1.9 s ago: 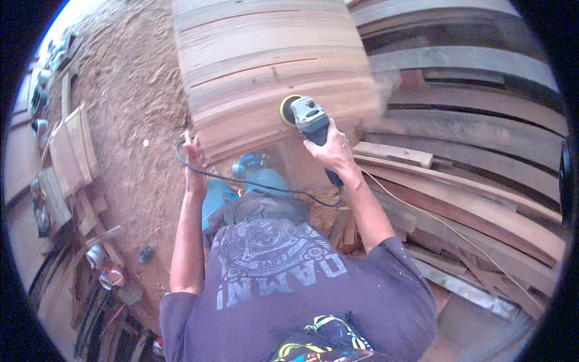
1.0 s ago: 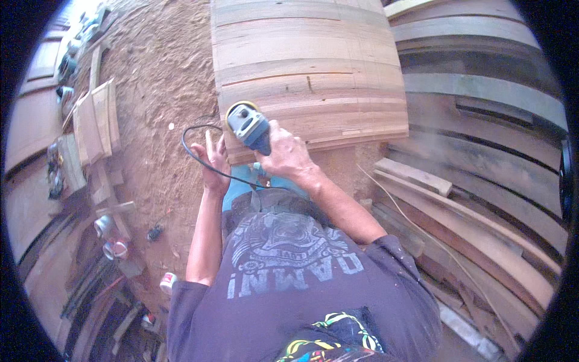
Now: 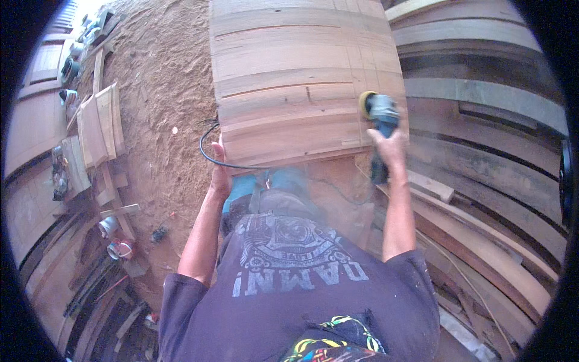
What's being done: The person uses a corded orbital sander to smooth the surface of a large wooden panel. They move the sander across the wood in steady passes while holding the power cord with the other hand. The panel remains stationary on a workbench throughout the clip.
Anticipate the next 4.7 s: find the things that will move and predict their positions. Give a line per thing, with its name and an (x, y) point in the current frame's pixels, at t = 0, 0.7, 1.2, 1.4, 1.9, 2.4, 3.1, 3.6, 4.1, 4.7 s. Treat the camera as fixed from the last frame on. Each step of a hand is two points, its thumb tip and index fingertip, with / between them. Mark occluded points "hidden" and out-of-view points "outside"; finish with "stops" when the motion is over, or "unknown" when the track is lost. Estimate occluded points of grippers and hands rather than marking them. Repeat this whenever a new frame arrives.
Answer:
corded sander with yellow disc: (384, 119) (385, 115) (365, 102) (258, 100) (384, 94) (327, 70) (398, 91) (346, 62) (360, 62) (359, 47)
dark gray power cord: (244, 167) (296, 174) (274, 168) (257, 166) (290, 166) (278, 157) (299, 157) (281, 145) (292, 147) (282, 138)
left hand: (210, 144)/(231, 132) (249, 141)/(235, 135) (248, 140)/(238, 134) (254, 138)/(242, 133) (252, 144)/(240, 139) (256, 133)/(244, 129) (252, 137)/(241, 133) (254, 133)/(243, 130) (258, 139)/(245, 135) (257, 138)/(245, 134)
right hand: (367, 132)/(374, 129) (374, 127)/(387, 119) (351, 120)/(361, 111) (269, 120)/(285, 99) (374, 109)/(386, 105) (322, 89)/(333, 85) (388, 103)/(397, 102) (335, 82)/(345, 80) (353, 75)/(365, 69) (349, 64)/(357, 67)

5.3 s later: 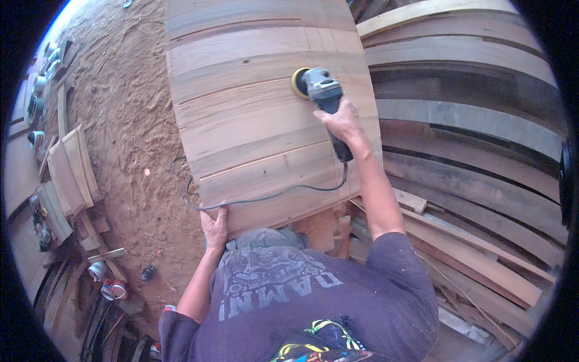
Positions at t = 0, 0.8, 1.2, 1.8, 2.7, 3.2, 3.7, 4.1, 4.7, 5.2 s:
corded sander with yellow disc: (326, 94) (344, 125) (211, 110) (275, 95) (364, 96) (379, 100) (221, 124) (311, 111) (373, 110) (315, 116)
dark gray power cord: (264, 197) (253, 196) (230, 188) (246, 195) (273, 193) (275, 186) (236, 197) (264, 203) (278, 197) (249, 196)
left hand: (224, 204)/(211, 196) (224, 190)/(213, 185) (231, 189)/(218, 186) (231, 195)/(218, 191) (219, 202)/(207, 194) (223, 197)/(212, 190) (227, 195)/(215, 189) (225, 197)/(212, 191) (219, 196)/(206, 188) (223, 187)/(209, 182)
right hand: (317, 112)/(329, 103) (331, 133)/(334, 131) (211, 133)/(226, 108) (268, 116)/(286, 95) (353, 108)/(362, 102) (365, 106)/(368, 108) (228, 145)/(241, 122) (306, 131)/(319, 114) (363, 123)/(371, 117) (305, 135)/(311, 130)

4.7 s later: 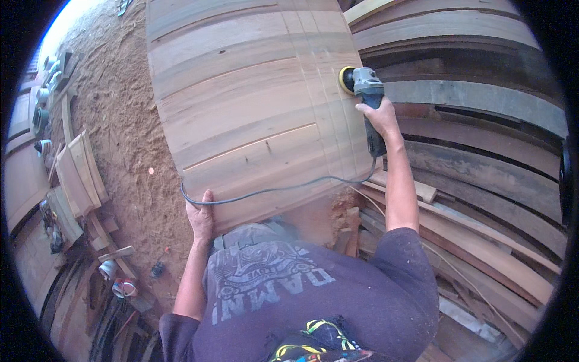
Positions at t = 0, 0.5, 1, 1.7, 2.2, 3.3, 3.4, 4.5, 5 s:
corded sander with yellow disc: (369, 91) (302, 101) (245, 123) (329, 108) (374, 104) (289, 125) (294, 123) (195, 157) (263, 136)
dark gray power cord: (271, 189) (242, 189) (236, 197) (259, 195) (268, 187) (253, 241) (253, 241) (202, 230) (238, 229)
left hand: (209, 191)/(199, 184) (214, 181)/(203, 177) (216, 180)/(206, 177) (207, 185)/(179, 186) (202, 185)/(183, 180) (205, 235)/(195, 228) (208, 237)/(197, 229) (180, 239)/(169, 226) (197, 230)/(189, 213)
right hand: (359, 106)/(368, 99) (292, 122)/(301, 117) (244, 145)/(258, 118) (321, 126)/(335, 113) (362, 117)/(373, 109) (281, 146)/(298, 123) (288, 145)/(304, 124) (201, 181)/(210, 149) (260, 159)/(276, 140)

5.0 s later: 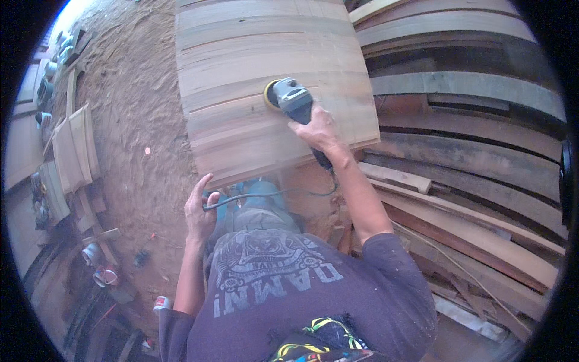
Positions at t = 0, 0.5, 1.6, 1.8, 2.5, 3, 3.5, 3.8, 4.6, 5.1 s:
corded sander with yellow disc: (296, 103) (366, 104) (269, 120) (286, 118) (346, 113) (358, 118) (197, 141) (245, 133) (331, 126) (352, 129)
dark gray power cord: (262, 195) (303, 187) (240, 203) (257, 201) (283, 200) (266, 196) (201, 202) (231, 206) (271, 208) (266, 202)
left hand: (218, 192)/(208, 175) (254, 185)/(239, 162) (198, 196)/(189, 180) (213, 195)/(203, 178) (235, 195)/(222, 175) (223, 201)/(212, 187) (175, 209)/(173, 199) (186, 203)/(186, 194) (223, 200)/(216, 186) (221, 203)/(215, 191)
right hand: (293, 124)/(307, 110) (357, 116)/(369, 107) (267, 141)/(281, 121) (285, 139)/(298, 120) (337, 127)/(351, 115) (346, 125)/(349, 121) (202, 162)/(217, 141) (245, 154)/(260, 134) (322, 141)/(339, 127) (340, 138)/(345, 133)

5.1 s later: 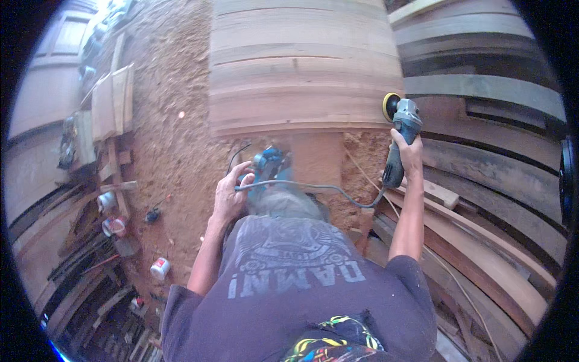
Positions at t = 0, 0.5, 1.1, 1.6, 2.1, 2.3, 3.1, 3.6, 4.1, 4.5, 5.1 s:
corded sander with yellow disc: (406, 124) (257, 127) (373, 127) (414, 132) (250, 139) (270, 140) (407, 138) (416, 162) (328, 50) (305, 21) (296, 18)
dark gray power cord: (303, 185) (249, 186) (313, 196) (323, 197) (233, 185) (243, 191) (327, 200) (259, 178) (166, 136) (163, 125) (203, 90)
left hand: (253, 175)/(249, 162) (209, 178)/(211, 173) (263, 174)/(261, 163) (273, 183)/(269, 169) (205, 176)/(207, 168) (204, 178)/(207, 171) (282, 179)/(278, 165) (184, 148)/(186, 141) (112, 121)/(117, 119) (111, 113)/(115, 114) (165, 61)/(166, 55)
right hand: (393, 131)/(398, 128) (259, 149)/(275, 131) (364, 143)/(383, 131) (401, 140)/(409, 138) (253, 162)/(270, 142) (270, 162)/(288, 143) (395, 149)/(409, 143) (417, 155)/(409, 160) (315, 48)/(316, 58) (287, 22)/(297, 30) (283, 29)/(308, 24)

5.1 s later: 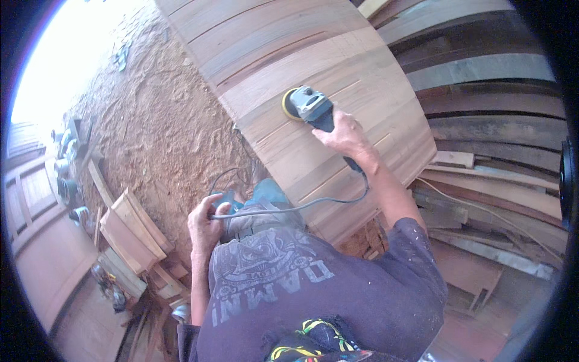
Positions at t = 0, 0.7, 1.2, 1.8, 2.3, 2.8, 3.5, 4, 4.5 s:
corded sander with yellow disc: (316, 110) (410, 68) (275, 128) (380, 70) (369, 65) (325, 83) (386, 55) (298, 85) (394, 48)
dark gray power cord: (288, 210) (341, 152) (280, 182) (338, 151) (318, 146) (308, 157) (327, 141) (292, 158) (345, 132)
left hand: (228, 204)/(219, 196) (280, 173)/(272, 163) (226, 172)/(223, 173) (273, 159)/(263, 160) (256, 161)/(249, 163) (246, 163)/(237, 164) (255, 164)/(250, 164) (231, 165)/(222, 167) (279, 157)/(270, 156)
right hand: (316, 129)/(326, 110) (402, 76)/(407, 78) (289, 147)/(294, 123) (377, 86)/(384, 77) (363, 83)/(368, 80) (332, 102)/(340, 86) (374, 68)/(378, 64) (307, 104)/(314, 85) (387, 59)/(392, 57)

